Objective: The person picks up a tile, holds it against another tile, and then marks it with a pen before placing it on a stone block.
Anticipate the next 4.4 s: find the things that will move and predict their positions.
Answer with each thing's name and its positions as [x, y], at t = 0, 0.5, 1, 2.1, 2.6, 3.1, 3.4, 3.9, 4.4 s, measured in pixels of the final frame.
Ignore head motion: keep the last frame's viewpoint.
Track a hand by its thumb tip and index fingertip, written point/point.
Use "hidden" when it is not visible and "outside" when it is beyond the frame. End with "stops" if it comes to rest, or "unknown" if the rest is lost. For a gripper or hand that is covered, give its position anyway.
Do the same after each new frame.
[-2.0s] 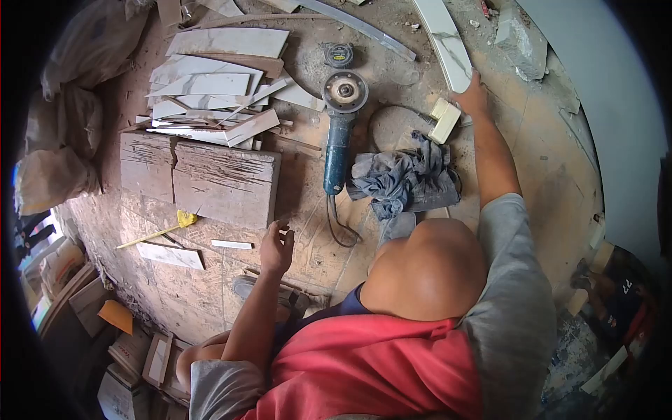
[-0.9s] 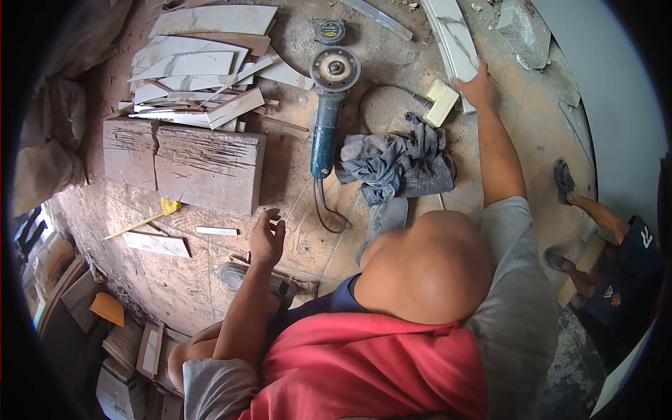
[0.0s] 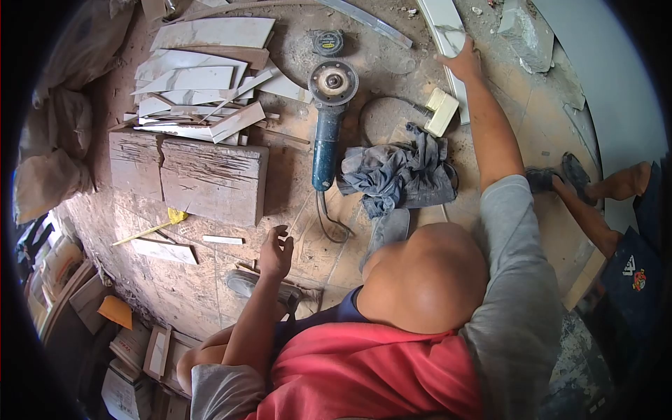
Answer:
narrow white marble tile strip: [447, 35] [441, 22] [443, 26] [450, 33] [470, 52] [507, 67] [504, 63] [507, 66] [500, 69]
wide marble tile with gold vein: hidden hidden hidden hidden [451, 55] [451, 55] [451, 55] [451, 55] [448, 38]
left hand: [290, 240]/[285, 228] [299, 247]/[293, 237] [302, 243]/[296, 233] [299, 243]/[293, 234] [297, 244]/[291, 232] [296, 236]/[291, 224] [299, 236]/[293, 223] [303, 232]/[298, 218] [296, 232]/[290, 218]
right hand: [435, 56]/[468, 33] [435, 40]/[462, 21] [437, 44]/[462, 24] [444, 58]/[471, 36] [463, 58]/[487, 40] [500, 88]/[520, 75] [495, 92]/[517, 76] [488, 85]/[512, 69] [440, 67]/[466, 47]

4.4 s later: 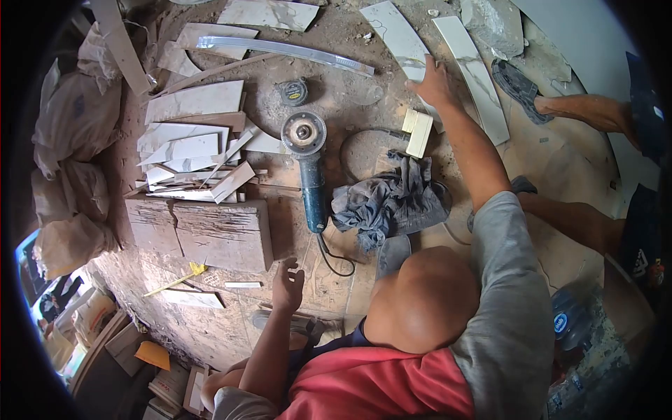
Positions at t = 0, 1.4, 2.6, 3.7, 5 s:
wide marble tile with gold vein: [410, 52] [135, 336] [230, 383] outside [155, 384]
left hand: [301, 272]/[295, 260] [107, 352]/[117, 332] outside outside [141, 397]/[134, 372]
right hand: [408, 85]/[430, 55] [206, 403]/[171, 402] [329, 398]/[331, 384] [277, 384]/[282, 373] [217, 308]/[205, 295]

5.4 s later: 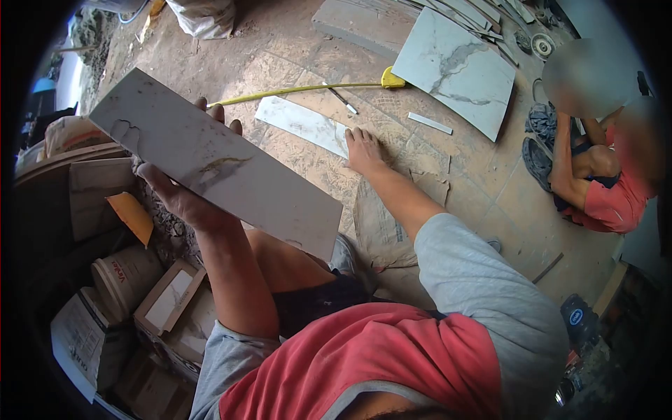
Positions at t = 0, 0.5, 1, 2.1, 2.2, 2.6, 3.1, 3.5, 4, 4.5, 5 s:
wide marble tile with gold vein: [218, 166] [191, 200] hidden hidden hidden hidden hidden hidden hidden hidden hidden
white marble tile plank: [304, 124] [318, 140] hidden hidden hidden hidden hidden hidden hidden hidden hidden
left hand: [140, 170]/[176, 111] [123, 225]/[150, 154] unknown
right hand: [347, 163]/[350, 131] [344, 168]/[344, 150] unknown

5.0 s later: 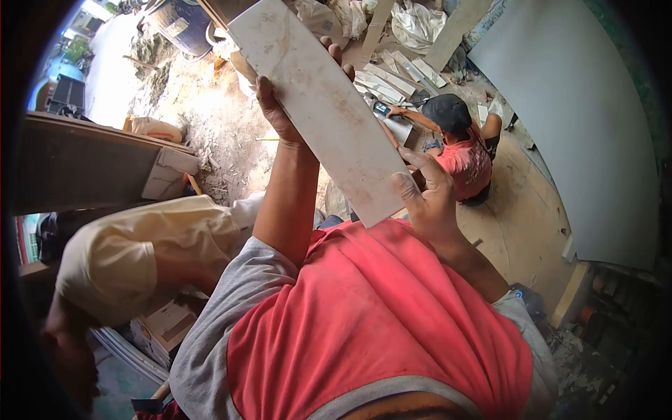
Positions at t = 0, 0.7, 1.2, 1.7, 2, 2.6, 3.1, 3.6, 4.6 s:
wide marble tile with gold vein: [299, 85] [336, 76] hidden hidden hidden [227, 3] outside outside outside
white marble tile plank: [320, 110] [360, 62] [251, 6] [244, 5] [235, 3] outside outside outside outside
left hand: [258, 79]/[310, 38] [290, 41]/[327, 4] outside outside outside outside outside outside outside
right hand: [392, 179]/[403, 154] [419, 161]/[446, 98] [294, 77]/[336, 22] [289, 24]/[304, 7] [296, 30]/[308, 14] [267, 54]/[299, 2] [271, 17]/outside outside unknown

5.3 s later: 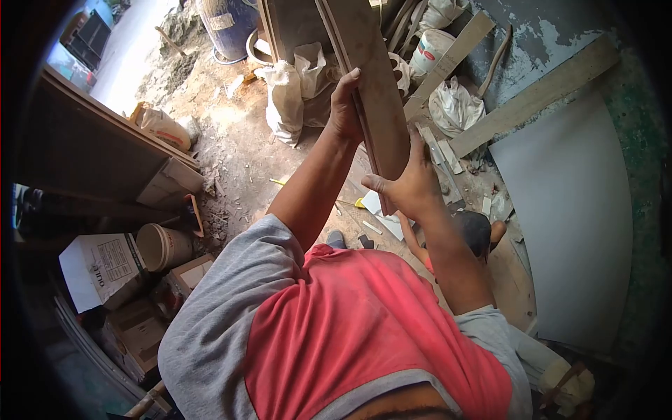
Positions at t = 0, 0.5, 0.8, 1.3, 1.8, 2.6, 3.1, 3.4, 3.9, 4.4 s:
wide marble tile with gold vein: [357, 105] [362, 114] [371, 110] [385, 103] [400, 96] [493, 143] [510, 158] [514, 164] [513, 173] [512, 176]
white marble tile plank: [376, 94] [384, 105] [379, 121] [392, 128] [425, 101] [509, 140] [525, 154] [528, 161] [527, 169] [527, 170]
left hand: [356, 70]/[389, 62] [360, 77]/[396, 66] [332, 73]/[390, 55] [352, 75]/[411, 57] [387, 63]/[421, 48] [506, 113]/[513, 95] [525, 135]/[531, 115] [534, 146]/[535, 122] [534, 155]/[537, 129] [532, 158]/[536, 130]
right hand: [366, 182]/[417, 124] [373, 187]/[422, 141] [407, 178]/[414, 159] [421, 206]/[417, 182] [419, 203]/[469, 162] [493, 225]/[524, 190] [503, 235]/[536, 204] [504, 240]/[536, 209] [505, 242]/[536, 213] [504, 246]/[534, 216]

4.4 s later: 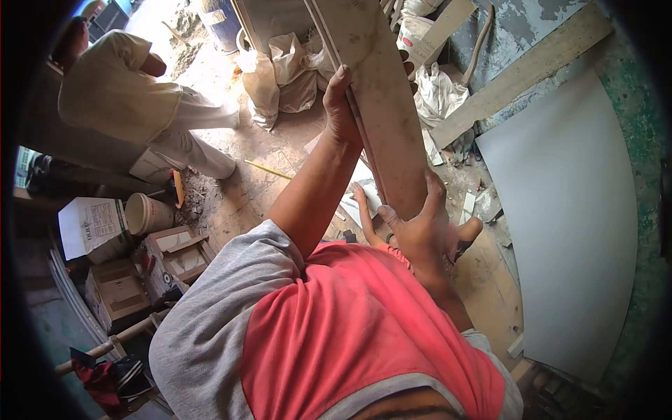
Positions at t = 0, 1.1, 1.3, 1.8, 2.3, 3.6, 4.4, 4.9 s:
wide marble tile with gold vein: [351, 105] [318, 153] [268, 154] [225, 199] [218, 215] [223, 216] stops
white marble tile plank: [378, 97] [335, 141] [284, 136] [234, 186] [227, 201] [233, 201] stops
left hand: [341, 68]/[390, 48] [269, 84]/[315, 52] [234, 104]/[266, 77] [200, 163]/[217, 145] [190, 183]/[204, 159] [197, 182]/[207, 160] stops
right hand: [383, 209]/[428, 170] [460, 202]/[474, 179] [455, 228]/[465, 214] [447, 241]/[457, 230] [431, 237]/[442, 222] [423, 240]/[435, 224] [425, 242]/[436, 226] [425, 247]/[436, 230]

